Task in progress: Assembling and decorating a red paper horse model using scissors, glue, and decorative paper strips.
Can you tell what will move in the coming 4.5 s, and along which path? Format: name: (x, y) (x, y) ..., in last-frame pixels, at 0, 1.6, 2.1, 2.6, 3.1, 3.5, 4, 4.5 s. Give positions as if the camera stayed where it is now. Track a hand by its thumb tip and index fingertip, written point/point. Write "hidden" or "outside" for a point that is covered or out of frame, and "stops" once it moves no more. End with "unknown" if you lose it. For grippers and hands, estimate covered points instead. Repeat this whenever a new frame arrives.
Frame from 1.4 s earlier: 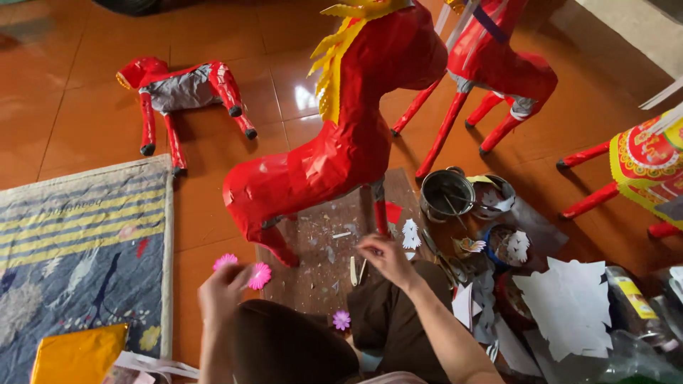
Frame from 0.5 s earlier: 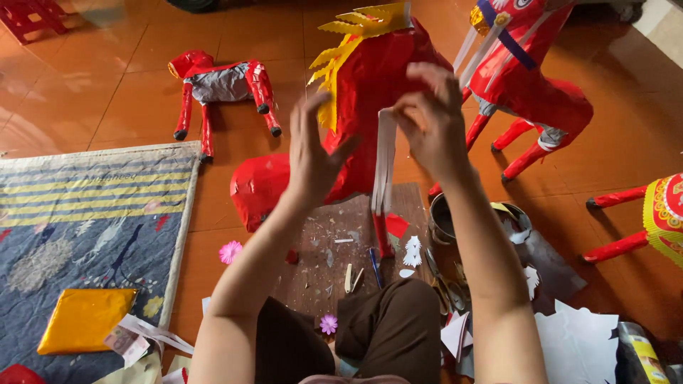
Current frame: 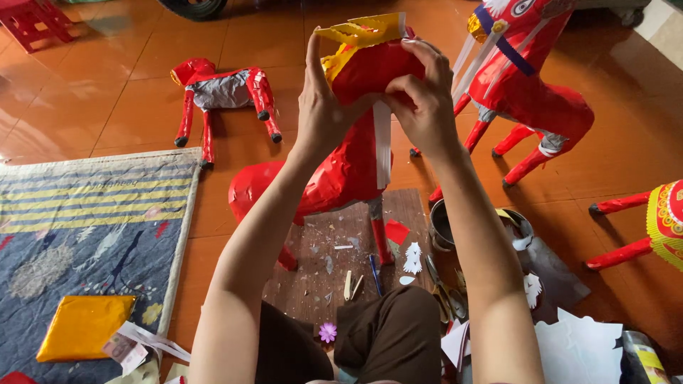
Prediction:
white fringed paper strip: hidden hidden hidden hidden (366, 180) (287, 224) (215, 235) (110, 311)
left hand: (376, 94)/(316, 34) (378, 103)/(384, 84) (371, 159)/(366, 151) (377, 149)/(366, 150) (398, 139)/(395, 130) (361, 123)/(367, 134) (214, 229)/(234, 203) (121, 314)/(109, 301)

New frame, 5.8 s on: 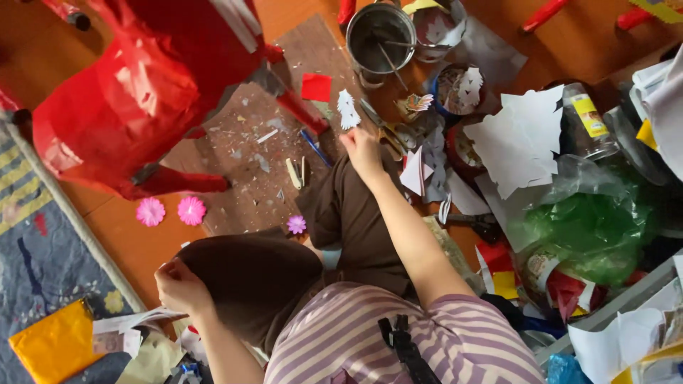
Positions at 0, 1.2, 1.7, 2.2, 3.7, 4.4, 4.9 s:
dragon face paper cutout: (348, 109) (348, 109) (348, 109) (348, 109) (348, 109) (284, 140) (250, 187)
left hand: (173, 261)/(174, 268) (213, 237)/(210, 240) (274, 229)/(267, 216) (199, 256)/(196, 256) (203, 244)/(201, 239) (282, 190)/(270, 175) (233, 194)/(237, 185)
right hand: (343, 137)/(348, 142) (327, 163)/(320, 151) (293, 214)/(288, 204) (356, 77)/(357, 64) (352, 65)/(351, 61) (295, 144)/(288, 133) (257, 187)/(247, 162)

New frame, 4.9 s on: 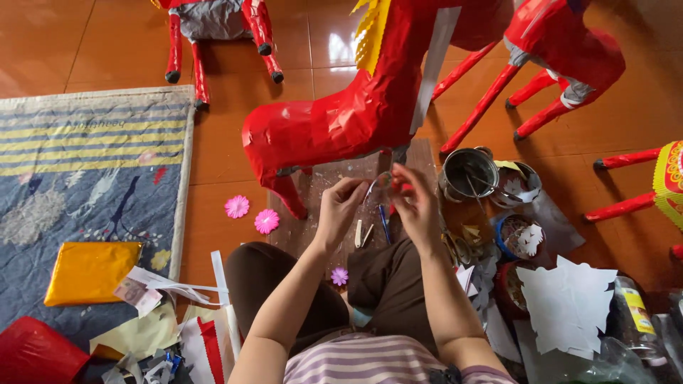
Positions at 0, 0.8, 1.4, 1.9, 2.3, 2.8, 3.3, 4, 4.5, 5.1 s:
large red paper horse with yellow mane: (374, 107) (374, 107) (374, 107) (374, 107) (374, 107) (374, 107) (374, 107) (315, 91) (354, 104) (354, 91)
dragon face paper cutout: (381, 187) (452, 9) (444, 9) (437, 10) (437, 10) (437, 10) (437, 10) (437, 10) (437, 10) hidden
left hand: (367, 186)/(372, 183) (440, 3)/outside outside (316, 32)/(293, 11) (165, 230)/(160, 224) (196, 301)/(197, 309) (270, 245)/(267, 249) (345, 234)/(327, 212) (337, 240)/(326, 223) (305, 200)/(294, 187)
right hand: (385, 189)/(389, 171) (455, 10)/(467, 22) (471, 5)/outside (477, 118)/(489, 110) (426, 218)/(427, 212) (417, 218)/(418, 216) (396, 194)/(417, 165) (330, 214)/(329, 205) (362, 191)/(364, 176) (352, 180)/(365, 166)

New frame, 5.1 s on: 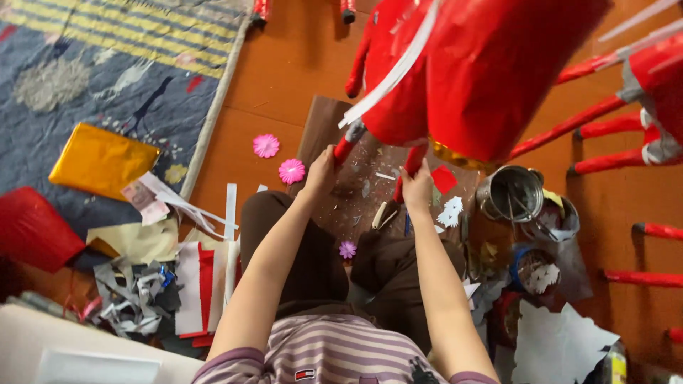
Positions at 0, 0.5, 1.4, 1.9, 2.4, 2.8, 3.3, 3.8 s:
large red paper horse with yellow mane: (438, 69) (426, 63) (453, 31) (436, 27) (436, 43) (441, 56) (441, 56) (455, 69)
left hand: (342, 168)/(336, 152) (346, 156)/(340, 143) (431, 93)/outside (436, 89)/(417, 22) (436, 86)/(411, 17) (396, 120)/(367, 47) (327, 194)/(327, 183) (337, 182)/(327, 154)
right hand: (401, 167)/(419, 156) (405, 160)/(419, 149) (508, 136)/(537, 103) (452, 125)/(478, 94) (462, 123)/(484, 92) (491, 152)/(513, 129) (439, 183)/(435, 186) (448, 119)/(450, 106)

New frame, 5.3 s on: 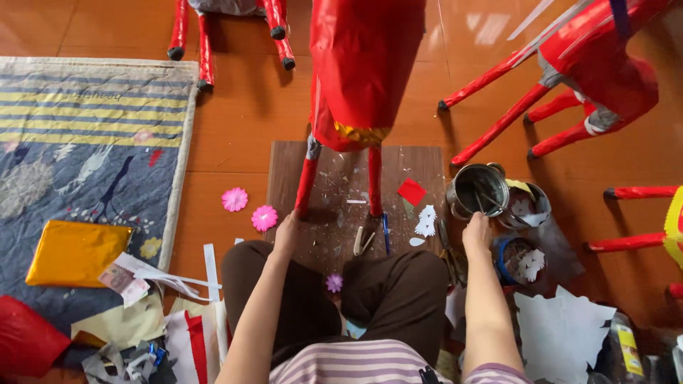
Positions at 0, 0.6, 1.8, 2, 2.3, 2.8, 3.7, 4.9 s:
large red paper horse with yellow mane: (357, 85) (358, 78) (362, 74) (362, 73) (362, 71) (362, 69) (356, 87) (365, 79)
long thin glue brush: (480, 205) (474, 223) (473, 131) (453, 163) (449, 145) (412, 97) (384, 164) (450, 210)
left hand: (302, 223)/(300, 205) (339, 173)/(308, 139) (377, 115)/(309, 63) (372, 114)/(307, 65) (374, 114)/(305, 63) (380, 115)/(328, 75) (377, 134)/(355, 124) (379, 153)/(361, 128)
right hand: (468, 223)/(474, 220) (474, 231)/(476, 224) (462, 147)/(458, 131) (450, 151)/(442, 143) (450, 138)/(448, 126) (485, 86)/(482, 80) (456, 109)/(452, 112) (553, 182)/(525, 177)

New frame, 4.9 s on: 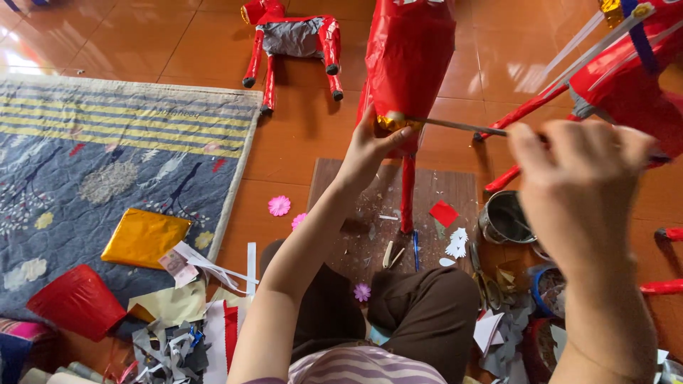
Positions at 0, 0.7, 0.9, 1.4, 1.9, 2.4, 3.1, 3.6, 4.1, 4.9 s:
large red paper horse with yellow mane: (403, 80) (403, 80) (405, 80) (405, 79) (403, 81) (407, 101) (343, 107) (336, 104) (358, 108) (419, 101)
long thin glue brush: (454, 125) (430, 148) (432, 148) (403, 161) (417, 165) (457, 169) (505, 224) (449, 157) (447, 125) (517, 55)
left hand: (411, 130)/(398, 113) (397, 106)/(387, 90) (404, 103)/(392, 89) (387, 101)/(390, 96) (400, 107)/(391, 92) (386, 123)/(376, 99) (337, 183)/(329, 186) (345, 198)/(336, 189) (349, 200)/(340, 193) (347, 197)/(343, 194)
right hand: (544, 140)/(521, 134) (459, 184)/(450, 176) (444, 186)/(435, 177) (403, 211)/(405, 201) (417, 203)/(406, 195) (457, 209)/(458, 202) (516, 243)/(512, 241) (465, 188)/(460, 179) (461, 160)/(458, 149) (513, 84)/(504, 63)

